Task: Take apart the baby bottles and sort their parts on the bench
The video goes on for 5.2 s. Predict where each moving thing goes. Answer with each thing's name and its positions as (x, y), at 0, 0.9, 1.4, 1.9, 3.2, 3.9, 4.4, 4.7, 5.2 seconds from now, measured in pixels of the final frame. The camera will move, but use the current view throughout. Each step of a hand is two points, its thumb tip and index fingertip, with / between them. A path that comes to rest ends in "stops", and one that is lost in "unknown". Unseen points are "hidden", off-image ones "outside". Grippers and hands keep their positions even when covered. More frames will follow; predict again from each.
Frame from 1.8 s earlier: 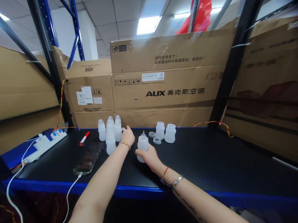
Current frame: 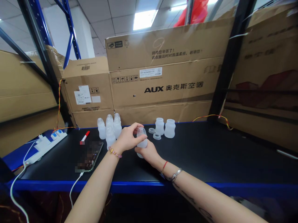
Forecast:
frosted baby bottle with nipple: (142, 144) (142, 144) (142, 144) (142, 144) (92, 137) (114, 143) stops
clear dome bottle cap: (141, 132) (141, 132) (141, 133) (141, 132) (81, 127) (110, 131) stops
capped frosted baby bottle: (110, 138) (110, 138) (110, 138) (110, 138) (110, 138) (110, 138) (110, 138) (105, 137) (104, 137)
left hand: (145, 136)/(144, 128) (146, 139)/(145, 129) (146, 142)/(144, 129) (146, 140)/(145, 127) (89, 125)/(84, 123) (116, 135)/(110, 127) unknown

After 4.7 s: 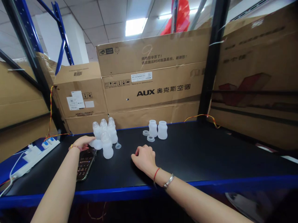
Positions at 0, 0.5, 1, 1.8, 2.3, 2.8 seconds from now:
smartphone with charging cable: (85, 164) (85, 164) (85, 164) (85, 164) (79, 164) (72, 163)
left hand: (98, 139)/(93, 140) (96, 139)/(94, 139) (98, 136)/(93, 133) (101, 145)/(96, 131) unknown
right hand: (137, 155)/(136, 157) (137, 156)/(137, 157) (137, 155)/(137, 158) (137, 155)/(137, 157) (137, 156)/(137, 157) (151, 156)/(151, 158)

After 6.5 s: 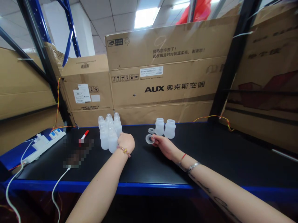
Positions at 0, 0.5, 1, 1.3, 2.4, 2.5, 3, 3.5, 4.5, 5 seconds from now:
clear silicone nipple: hidden hidden (153, 138) (154, 138) (148, 137) (147, 137) (146, 140) (146, 140) (146, 138) (145, 137)
right hand: (150, 136)/(157, 141) (152, 135)/(157, 140) (155, 136)/(157, 139) (153, 135)/(156, 138) (151, 132)/(148, 141) (152, 132)/(149, 141) (144, 137)/(145, 142) (146, 140)/(145, 145) (145, 139)/(144, 143) (145, 136)/(145, 140)

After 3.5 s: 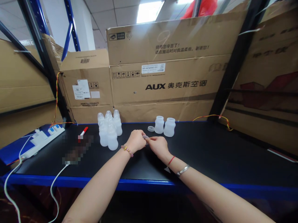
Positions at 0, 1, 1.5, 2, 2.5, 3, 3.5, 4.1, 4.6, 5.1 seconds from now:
left hand: (144, 141)/(147, 139) (143, 137)/(144, 136) (144, 134)/(148, 133) (142, 134)/(146, 135) (143, 137)/(148, 137) (147, 136)/(148, 135) (141, 132)/(146, 133) (141, 135)/(146, 136) (143, 133)/(145, 137) (144, 133)/(145, 136)

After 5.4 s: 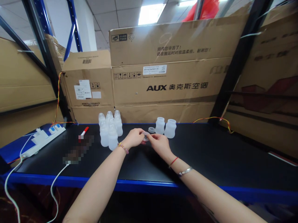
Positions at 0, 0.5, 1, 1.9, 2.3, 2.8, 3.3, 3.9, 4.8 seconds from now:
clear silicone nipple: (146, 137) (146, 137) (146, 136) (146, 136) (148, 132) (149, 131) (148, 132) stops
translucent screw ring: (146, 138) (146, 137) (146, 137) (146, 136) (149, 132) (150, 131) (148, 132) stops
left hand: (144, 135)/(148, 137) (146, 133)/(149, 135) (145, 132)/(147, 134) (147, 132)/(146, 133) (148, 132)/(150, 131) (150, 132)/(148, 131) (148, 136)/(149, 133) (149, 133)/(151, 131) (146, 134)/(149, 130)
right hand: (146, 133)/(146, 139) (147, 133)/(148, 140) (146, 133)/(146, 139) (146, 131)/(145, 138) (148, 129)/(151, 137) (149, 128)/(154, 137) (150, 128)/(147, 135) (151, 132)/(149, 140) (149, 131)/(148, 136)

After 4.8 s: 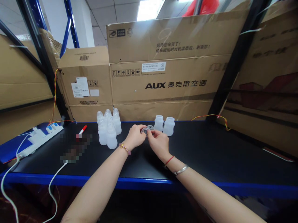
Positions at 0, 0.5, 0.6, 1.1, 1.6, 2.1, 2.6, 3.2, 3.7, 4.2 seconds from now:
clear silicone nipple: (146, 131) (146, 131) (147, 132) (145, 132) (145, 131) (145, 132) (147, 133) (139, 127) (136, 124) (137, 124)
translucent screw ring: (146, 131) (146, 131) (147, 132) (145, 132) (145, 131) (145, 133) (147, 133) (139, 127) (136, 124) (137, 125)
left hand: (144, 132)/(148, 128) (144, 130)/(147, 128) (145, 130)/(148, 128) (142, 130)/(146, 130) (142, 132)/(147, 131) (144, 130)/(148, 131) (146, 130)/(149, 131) (137, 123)/(141, 123) (134, 122)/(139, 121) (134, 121)/(139, 121)
right hand: (148, 129)/(147, 134) (147, 130)/(145, 135) (147, 130)/(146, 135) (146, 131)/(144, 138) (146, 131)/(144, 136) (147, 132)/(145, 136) (147, 131)/(145, 135) (161, 122)/(161, 129) (167, 123)/(187, 121) (160, 125)/(170, 119)

